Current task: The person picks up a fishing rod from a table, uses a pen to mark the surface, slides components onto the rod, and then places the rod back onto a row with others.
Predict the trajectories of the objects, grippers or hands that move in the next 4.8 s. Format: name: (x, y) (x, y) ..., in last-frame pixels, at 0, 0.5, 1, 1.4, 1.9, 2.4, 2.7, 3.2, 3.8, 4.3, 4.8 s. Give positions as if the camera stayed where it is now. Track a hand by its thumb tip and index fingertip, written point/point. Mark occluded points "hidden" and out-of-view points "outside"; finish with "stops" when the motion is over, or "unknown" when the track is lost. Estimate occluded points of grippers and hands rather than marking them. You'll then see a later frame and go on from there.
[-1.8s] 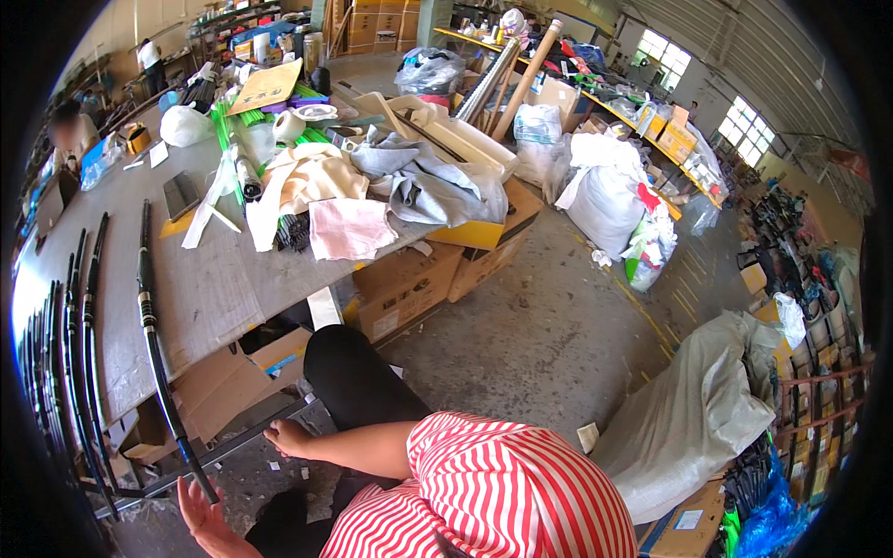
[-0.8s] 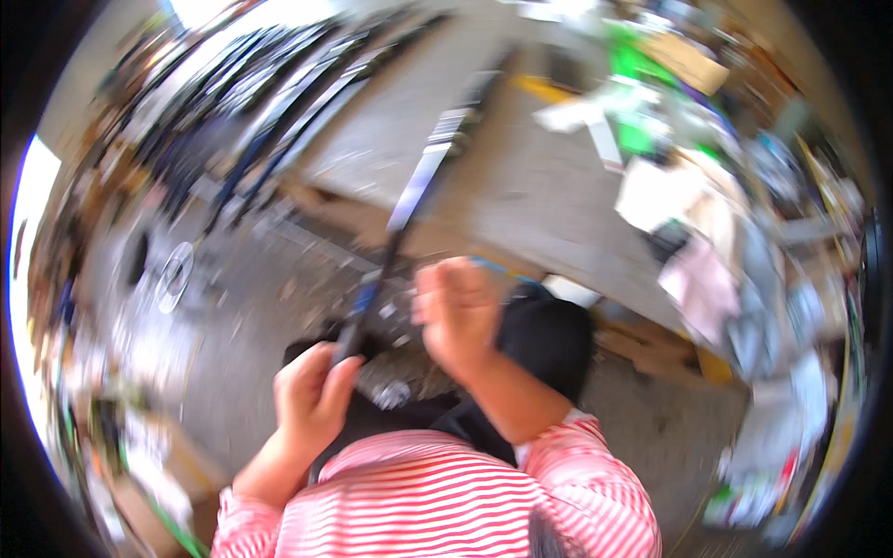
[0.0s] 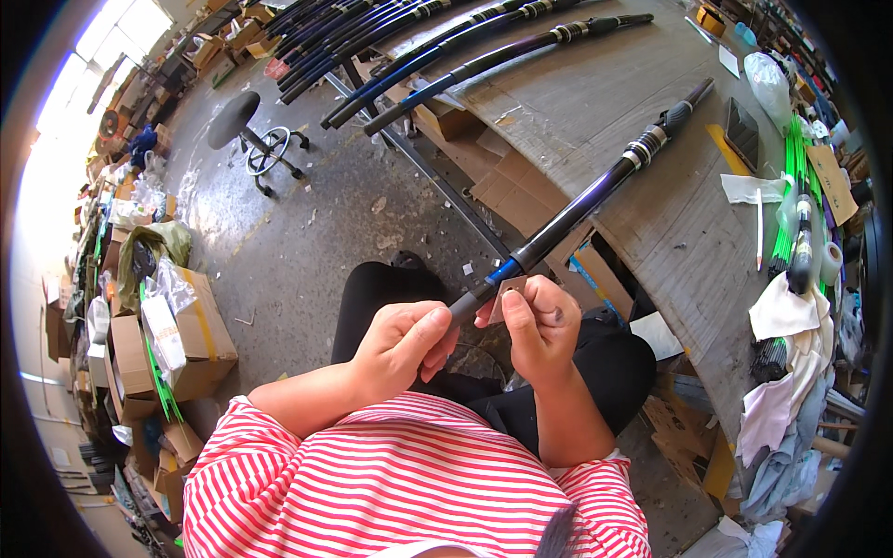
left hand: (445, 309)/(444, 354) (454, 322)/(436, 353) (460, 342)/(440, 336) (453, 320)/(433, 359) (458, 329)/(431, 353) (463, 346)/(443, 340) (463, 346)/(459, 324) (457, 341)/(466, 304) (471, 340)/(471, 304) (465, 343)/(472, 304) (462, 347)/(474, 306)
right hand: (508, 293)/(506, 314) (505, 296)/(502, 318) (507, 300)/(507, 325) (510, 299)/(499, 318) (505, 299)/(499, 318) (509, 301)/(509, 327) (510, 302)/(512, 329) (515, 301)/(519, 330) (522, 297)/(509, 315) stops

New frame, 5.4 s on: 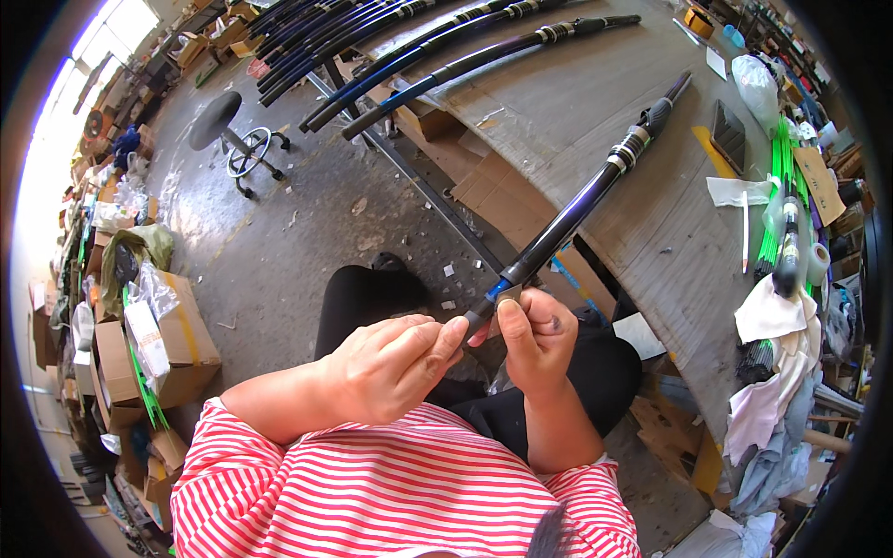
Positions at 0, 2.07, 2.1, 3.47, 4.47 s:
dark blue telescopic fishing rod: (586, 199) (601, 194) (601, 194) (601, 194) (610, 210)
left hand: (454, 349)/(466, 320) (429, 324)/(440, 317) (430, 324)/(441, 317) (420, 320)/(429, 316) (462, 295)/(507, 313)
right hand: (507, 302)/(494, 322) (808, 213)/(812, 233) (783, 216)/(790, 236) unknown

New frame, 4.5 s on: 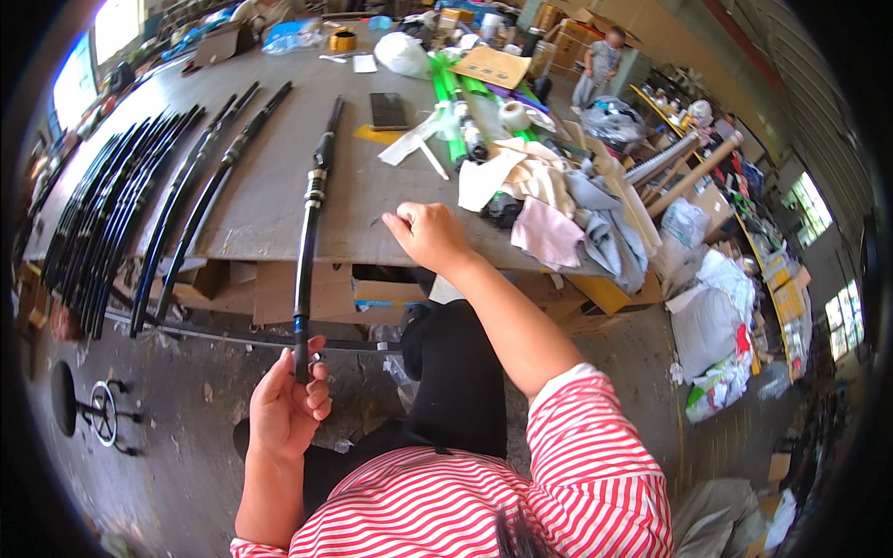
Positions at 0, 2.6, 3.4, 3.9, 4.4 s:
dark blue telescopic fishing rod: (308, 237) (410, 247) (246, 366) (224, 419) (241, 171)
left hand: (282, 354)/(316, 343) (306, 450)/(310, 450) (134, 433)/(141, 400) (113, 430)/(109, 389) (283, 374)/(329, 363)
right hand: (394, 211)/(409, 220) (360, 380)/(331, 310) (398, 286)/(369, 272) (345, 407)/(352, 415) (298, 404)/(301, 378)

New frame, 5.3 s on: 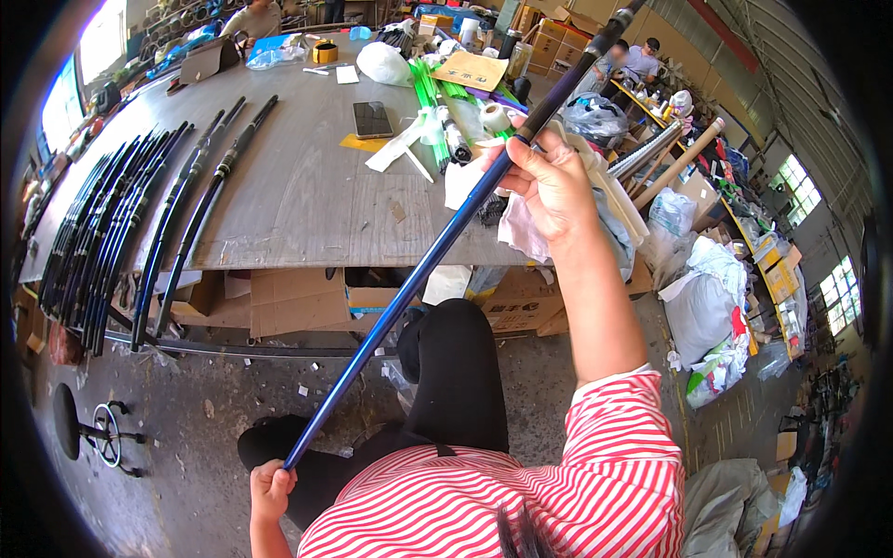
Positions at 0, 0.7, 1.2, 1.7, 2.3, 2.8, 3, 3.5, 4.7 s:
dark blue telescopic fishing rod: (481, 193) (451, 219) (459, 243) (458, 236) (466, 260) (460, 253) (459, 254) (460, 253) (275, 264)
left hand: (283, 470)/(292, 483) (313, 471)/(300, 470) (314, 470)/(314, 484) (289, 465)/(274, 459) (321, 482)/(327, 496) (308, 485)/(317, 486) (310, 481)/(316, 484) (298, 484)/(307, 490) outside
right hand: (517, 140)/(511, 128) (513, 99)/(503, 124) (531, 128)/(514, 164) (511, 133)/(506, 158) (533, 135)/(520, 178) (511, 149)/(501, 183) (510, 151)/(501, 184) (507, 153)/(501, 187) (301, 143)/(304, 176)

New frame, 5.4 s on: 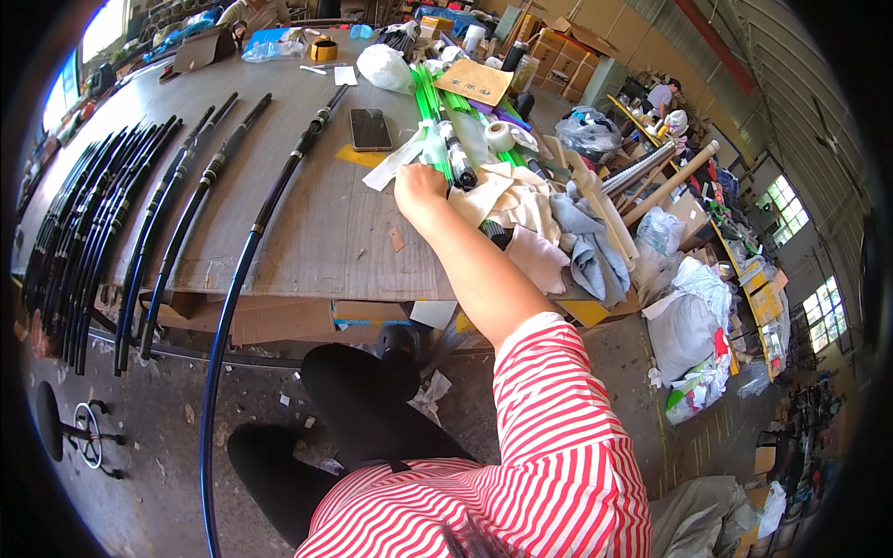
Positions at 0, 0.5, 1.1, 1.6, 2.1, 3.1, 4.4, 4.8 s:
dark blue telescopic fishing rod: (251, 248) (263, 263) (251, 267) (262, 266) (258, 278) (248, 281) (252, 312) (254, 311)
white marking pen: hidden hidden hidden hidden hidden (364, 186) (302, 274) (307, 274)
right hand: (407, 176)/(407, 183) (427, 160)/(432, 165) (412, 176)/(413, 181) (428, 153)/(429, 165) (414, 172)/(424, 174) (332, 182)/(327, 175) (270, 275)/(270, 275) (271, 275)/(272, 276)

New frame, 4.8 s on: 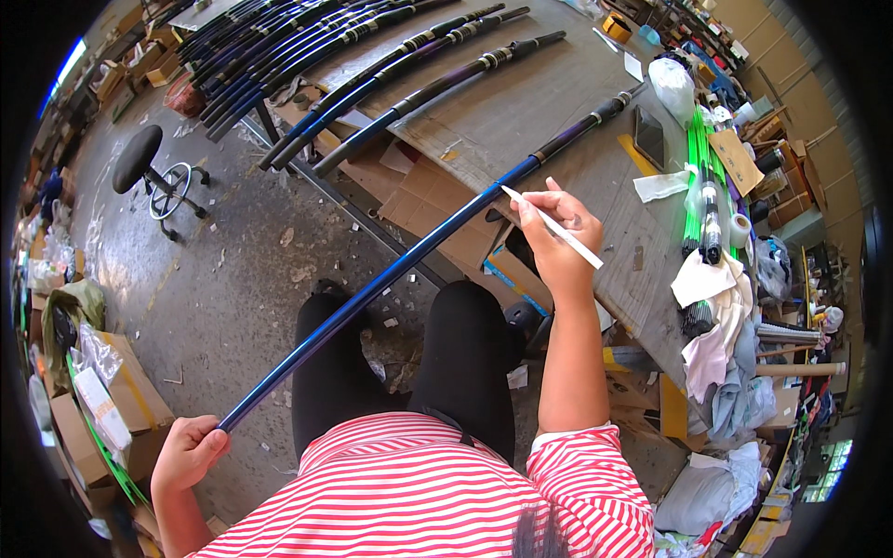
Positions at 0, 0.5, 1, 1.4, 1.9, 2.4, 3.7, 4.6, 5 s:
dark blue telescopic fishing rod: (467, 215) (474, 204) (506, 199) (567, 214) (718, 312) (644, 228) (518, 373) (490, 336) (278, 58)
white marking pen: (554, 227) (659, 215) (677, 231) stops
left hand: (224, 431)/(218, 456) (225, 429)/(220, 453) (216, 453)/(211, 469) (228, 456)/(215, 444) (285, 435)/(293, 437) (412, 348)/(455, 401) (286, 401)/(288, 420) (293, 411)/(300, 424) (184, 266)/(187, 292)
right hand: (527, 203)/(526, 204) (663, 199)/(661, 185) (540, 148)/(530, 154) (662, 130)/(639, 123) (837, 277)/(810, 298) (461, 471)/(476, 381) (718, 322)/(707, 303) (695, 322)/(676, 280) (471, 314)/(466, 313)

